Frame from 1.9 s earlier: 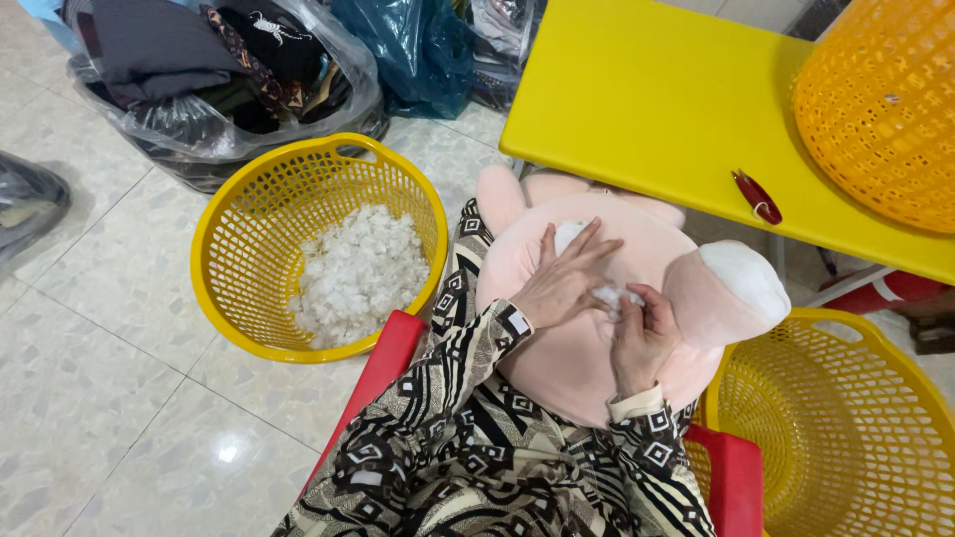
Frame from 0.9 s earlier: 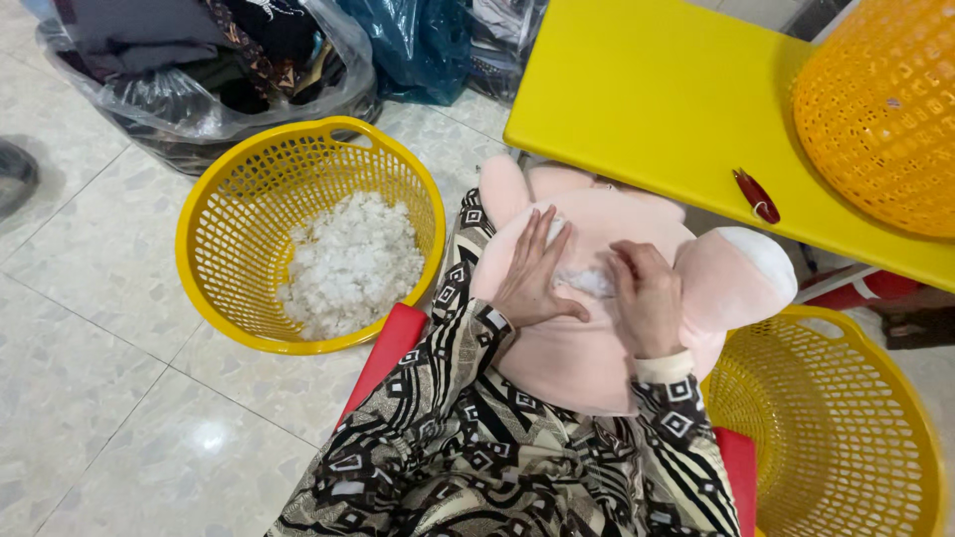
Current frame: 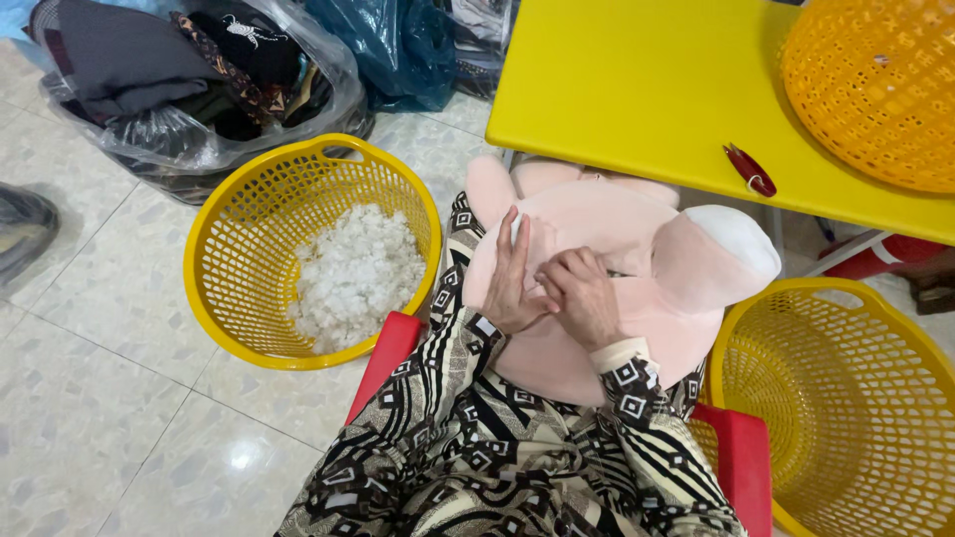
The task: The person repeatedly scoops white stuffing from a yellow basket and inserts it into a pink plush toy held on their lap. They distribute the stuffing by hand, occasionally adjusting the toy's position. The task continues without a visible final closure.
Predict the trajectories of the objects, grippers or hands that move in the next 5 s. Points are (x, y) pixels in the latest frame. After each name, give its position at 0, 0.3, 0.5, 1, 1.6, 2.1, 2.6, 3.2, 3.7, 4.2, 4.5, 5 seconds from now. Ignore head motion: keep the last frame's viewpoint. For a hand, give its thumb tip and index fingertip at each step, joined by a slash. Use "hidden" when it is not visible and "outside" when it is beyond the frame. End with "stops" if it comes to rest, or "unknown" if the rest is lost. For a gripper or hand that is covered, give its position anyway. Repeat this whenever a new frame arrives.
pink plush toy: (600, 277) (599, 278) (600, 280) (604, 282) (595, 279) (620, 277) (590, 279) (594, 279) (610, 279) (596, 277) stops
tuft of white stuffing: hidden hidden hidden (592, 280) (589, 282) (402, 251) hidden hidden hidden hidden hidden hidden
left hand: (559, 310)/(519, 218) (574, 315)/(547, 230) (575, 317)/(551, 234) (594, 308)/(585, 271) (582, 292)/(585, 280) (583, 299)/(576, 268) (573, 313)/(527, 226) (566, 297)/(562, 283) (575, 304)/(561, 258) (573, 312)/(554, 239) stops
right hand: (547, 280)/(547, 268) (598, 271)/(593, 265) (581, 283)/(588, 272) (604, 284)/(601, 279) (601, 279)/(598, 274) (432, 265)/(417, 237) (577, 260)/(579, 250) (583, 285)/(579, 276) (416, 282)/(409, 237) (568, 280)/(571, 270) (565, 284)/(566, 273) (574, 276)/(574, 271)

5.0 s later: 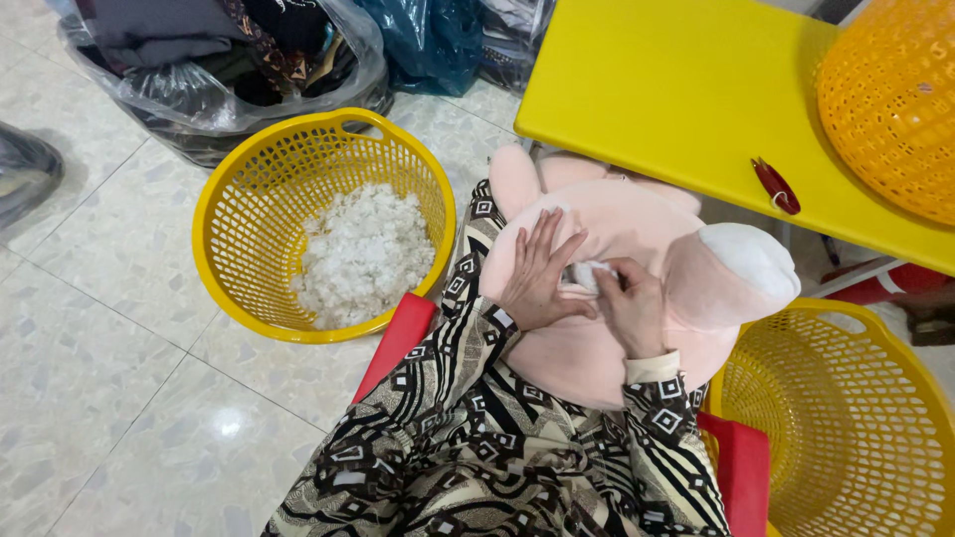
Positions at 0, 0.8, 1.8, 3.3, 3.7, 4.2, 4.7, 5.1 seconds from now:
pink plush toy: (615, 279) (623, 280) (625, 279) (628, 282) (637, 284) (637, 282) (635, 267) (637, 263)
left hand: (594, 316)/(580, 234) (566, 280)/(574, 273) (566, 261)/(564, 257) (598, 346)/(562, 248) (593, 299)/(562, 242) (593, 334)/(562, 262) (583, 299)/(582, 242) (592, 272)/(587, 215)
right hand: (597, 274)/(596, 269) (661, 262)/(664, 256) (580, 274)/(607, 227) (613, 293)/(605, 273) (469, 251)/(452, 219) (618, 344)/(631, 285) (621, 304)/(628, 282) (607, 335)/(608, 317)

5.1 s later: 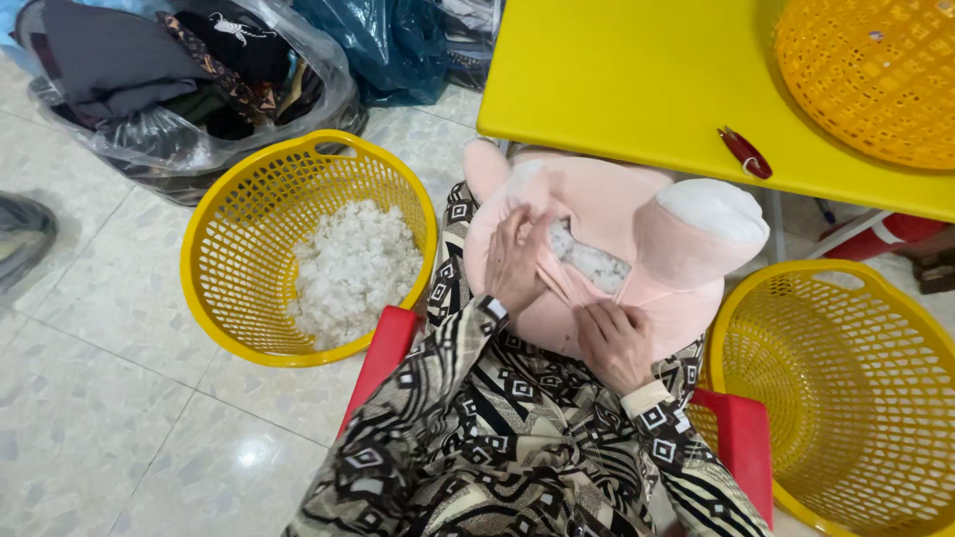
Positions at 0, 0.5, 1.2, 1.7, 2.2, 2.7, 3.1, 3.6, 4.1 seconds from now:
tuft of white stuffing: hidden hidden hidden hidden (561, 279) (501, 222) hidden hidden hidden
left hand: (559, 265)/(543, 210) (573, 301)/(519, 214) (554, 311)/(488, 239) (555, 324)/(519, 242) (548, 292)/(547, 261) (548, 281)/(549, 249) (548, 297)/(543, 249) (553, 300)/(539, 245) (546, 293)/(546, 271)
right hand: (582, 326)/(579, 308) (565, 347)/(560, 327) (542, 281)/(547, 264) (564, 290)/(569, 283) (566, 289)/(569, 284) (509, 238)/(502, 227) (432, 267)/(415, 244) (544, 286)/(547, 274) (551, 291)/(557, 273)

